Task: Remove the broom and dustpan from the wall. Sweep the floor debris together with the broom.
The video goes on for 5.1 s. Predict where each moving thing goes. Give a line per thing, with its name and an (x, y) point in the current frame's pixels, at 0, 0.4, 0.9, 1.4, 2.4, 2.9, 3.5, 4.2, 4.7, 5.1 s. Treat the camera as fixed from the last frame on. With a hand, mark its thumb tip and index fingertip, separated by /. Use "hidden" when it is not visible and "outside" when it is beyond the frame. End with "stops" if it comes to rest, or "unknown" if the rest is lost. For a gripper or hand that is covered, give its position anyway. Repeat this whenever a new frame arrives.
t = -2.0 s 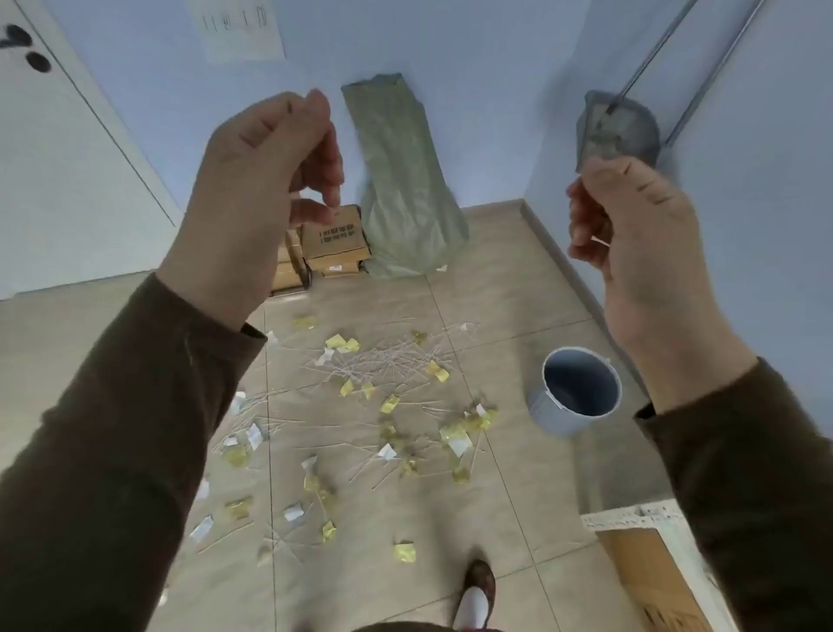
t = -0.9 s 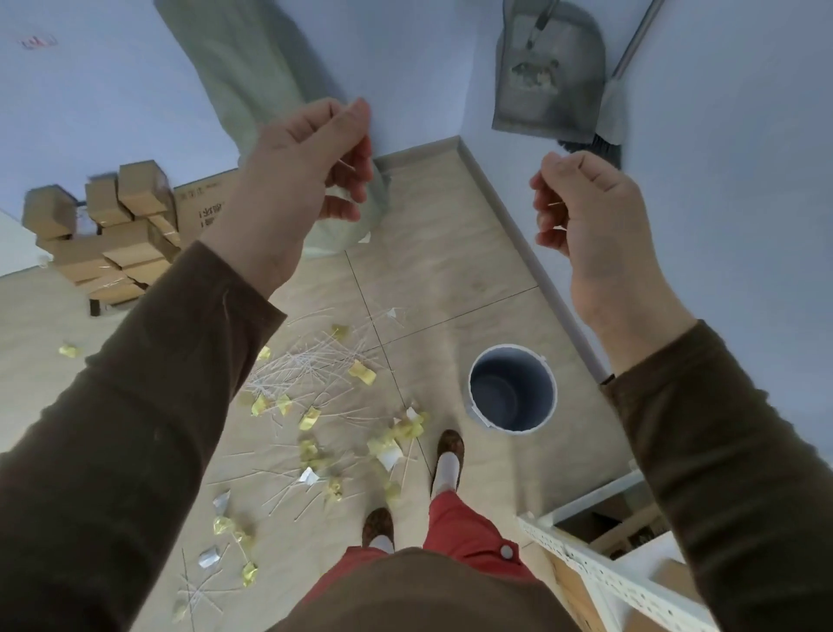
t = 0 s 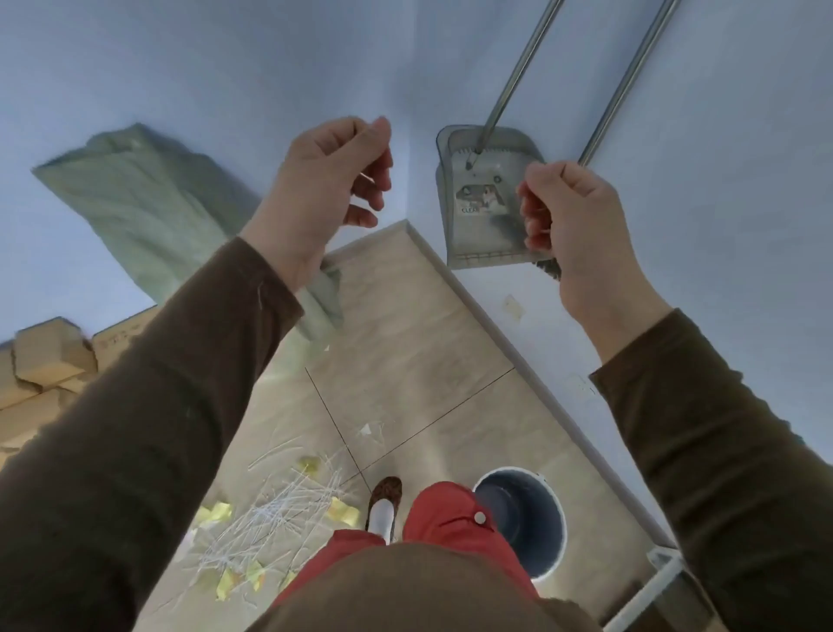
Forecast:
grey broom with metal handle: (625, 85) (625, 85) (625, 85) (625, 85) outside outside outside (517, 202) (473, 335) (462, 449)
grey long-handled dustpan: (488, 195) (488, 195) (488, 195) (488, 195) (503, 139) (508, 130) (475, 230) (418, 337) (407, 426) (383, 455)
left hand: (389, 122)/(388, 167) outside/(474, 7) outside outside outside outside outside (442, 122)/(455, 158) (415, 290)/(409, 312) (337, 556)/(331, 520)
right hand: (533, 173)/(518, 191) outside/(601, 18) outside outside outside outside outside (548, 94)/(532, 131) (510, 341)/(509, 330) (483, 521)/(487, 524)

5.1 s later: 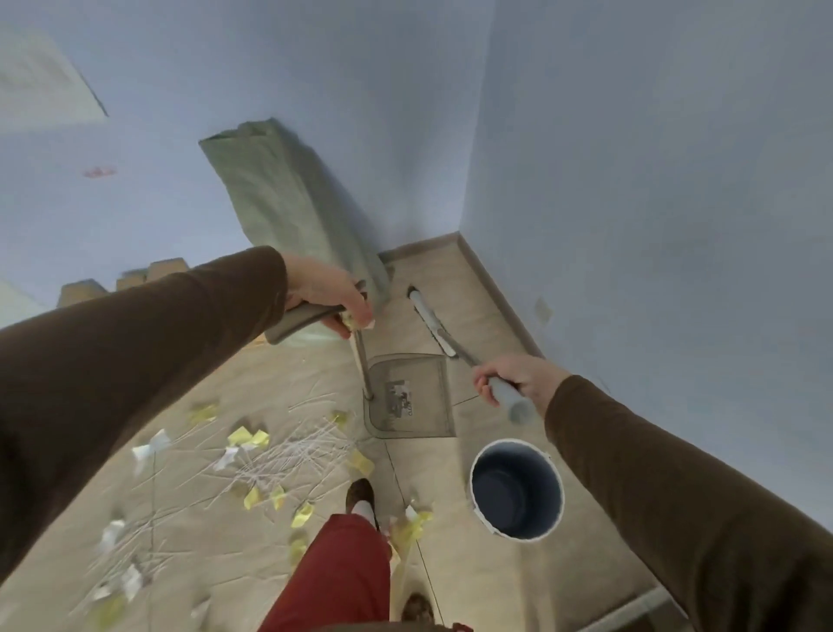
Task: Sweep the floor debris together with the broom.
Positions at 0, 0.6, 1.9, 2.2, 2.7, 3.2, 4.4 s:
grey broom with metal handle: (469, 358) (412, 456) outside outside outside outside outside
grey long-handled dustpan: (405, 396) (318, 521) outside outside outside outside outside
left hand: (370, 330)/(367, 322) (231, 497)/(224, 479) outside outside outside unknown
right hand: (473, 379)/(475, 380) (396, 495)/(409, 506) outside outside outside outside outside

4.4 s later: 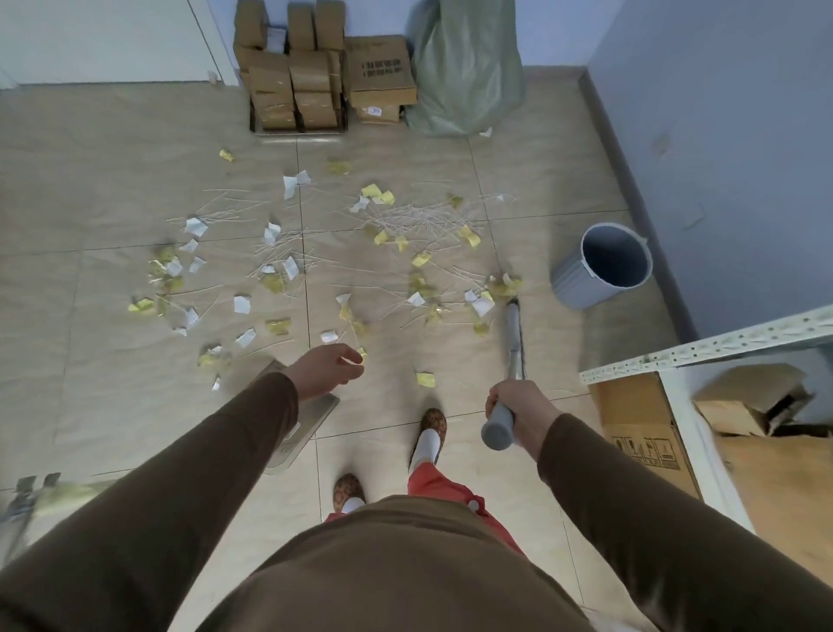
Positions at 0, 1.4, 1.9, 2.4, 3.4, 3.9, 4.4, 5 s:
grey broom with metal handle: (514, 365) (226, 318) (154, 325) (245, 222) (213, 197) (125, 142) (217, 143) (277, 143)
pile of paper scraps and white sticks: (332, 274) (332, 274) (262, 237) (288, 175) (289, 173) (287, 135) (330, 177) (344, 222)
left hand: (364, 372)/(359, 367) (202, 353)/(203, 350) (128, 363)/(131, 360) (179, 268)/(181, 273) (182, 279)/(186, 278) (183, 258)/(187, 258) (204, 244)/(208, 241) (251, 242)/(257, 242)
right hand: (498, 400)/(491, 393) (253, 338)/(254, 334) (172, 324)/(167, 326) (264, 236)/(261, 240) (233, 206)/(231, 213) (149, 152)/(146, 155) (236, 151)/(231, 157) (307, 148)/(305, 158)

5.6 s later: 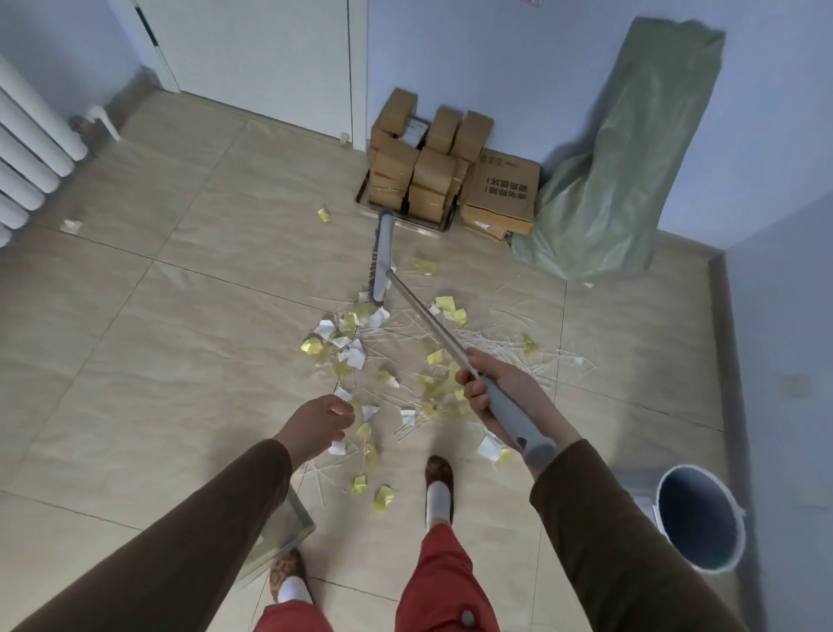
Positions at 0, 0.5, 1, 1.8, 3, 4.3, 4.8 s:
grey broom with metal handle: (442, 336) (448, 235) (359, 207) (482, 278) (647, 429) (682, 408) (623, 307)
pile of paper scraps and white sticks: (410, 371) (410, 371) (410, 371) (410, 371) (410, 371) (543, 368) (556, 363)
left hand: (348, 419)/(351, 416) (402, 361)/(406, 358) (354, 329)/(358, 326) (388, 308)/(390, 309) (504, 434)/(502, 431) (625, 398)/(619, 395) (565, 390)/(564, 387)
right hand: (468, 358)/(458, 352) (471, 273)/(456, 260) (377, 229)/(371, 229) (537, 320)/(519, 299) (672, 501)/(663, 468) (721, 460)/(696, 441) (627, 332)/(620, 331)

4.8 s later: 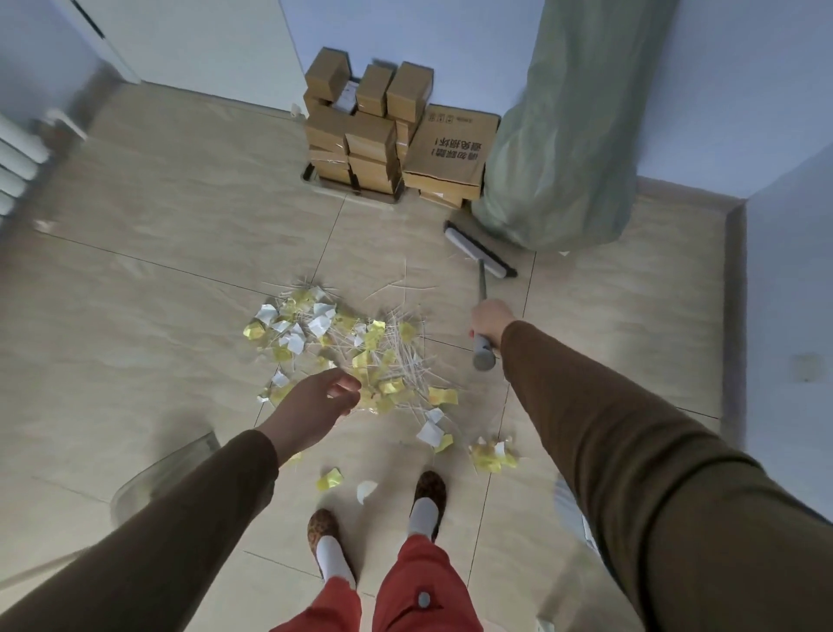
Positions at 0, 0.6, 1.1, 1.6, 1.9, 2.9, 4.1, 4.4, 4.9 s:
grey broom with metal handle: (483, 289) (364, 444) (416, 556) (443, 596) (345, 581) (358, 522) outside outside outside
pile of paper scraps and white sticks: (349, 362) (233, 421) (241, 460) (296, 456) (269, 462) (194, 497) (79, 521) (66, 505) (66, 505)
left hand: (354, 394)/(360, 390) (271, 462)/(279, 457) (272, 523)/(280, 514) (310, 560)/(314, 550) (275, 567)/(283, 554) (160, 579)/(171, 574) (50, 589)/(67, 576) (23, 578)/(42, 568) outside/(6, 569)
right hand: (487, 319)/(478, 318) (397, 516)/(387, 483) outside/(421, 608) (423, 612)/(419, 598) (326, 624)/(326, 605) (338, 562)/(349, 547) outside outside outside

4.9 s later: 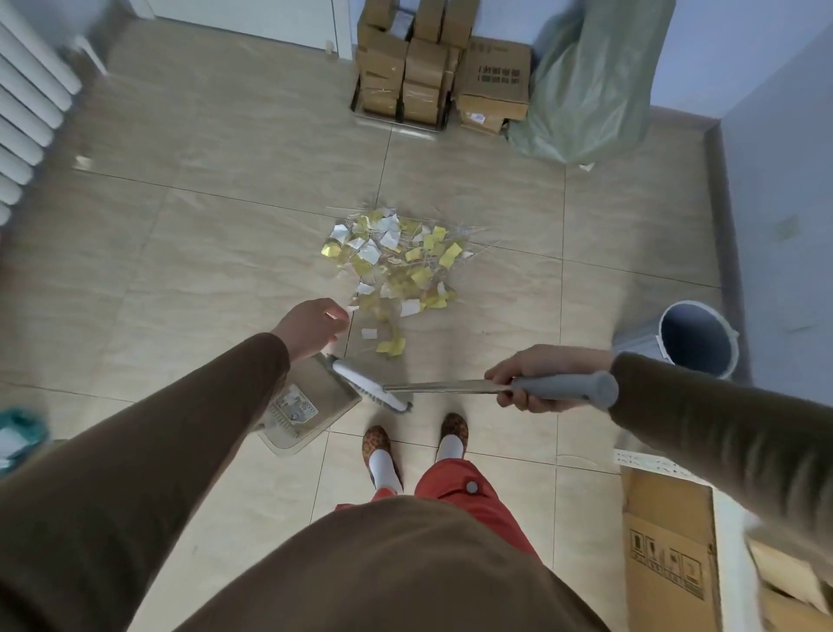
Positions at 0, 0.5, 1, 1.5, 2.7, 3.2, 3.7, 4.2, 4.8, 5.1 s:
grey broom with metal handle: (462, 386) (464, 329) (437, 352) (408, 332) (248, 462) (327, 415) (399, 301) (423, 224) (419, 167) (401, 154)
grey long-handled dustpan: (305, 405) (305, 405) (305, 405) (305, 405) (290, 406) (269, 367) (268, 350) (324, 314) (342, 307) (336, 311)
pile of paper scraps and white sticks: (394, 267) (404, 251) (394, 262) (401, 264) (353, 289) (353, 289) (392, 253) stops
left hand: (341, 325)/(347, 324) (335, 320)/(339, 320) (290, 322)/(294, 321) (282, 354)/(285, 352) (96, 478)/(90, 464) (88, 352)/(85, 358) (166, 277)/(160, 279) (223, 220)/(219, 232) (258, 200)/(251, 194) (273, 198)/(263, 193)
right hand: (494, 378)/(490, 381) (487, 336)/(479, 336) (475, 361)/(460, 354) (432, 328)/(427, 333) (260, 468)/(270, 478) (362, 413)/(364, 423) (422, 312)/(419, 312) (448, 232)/(443, 237) (441, 204)/(429, 195) (418, 185)/(413, 184)

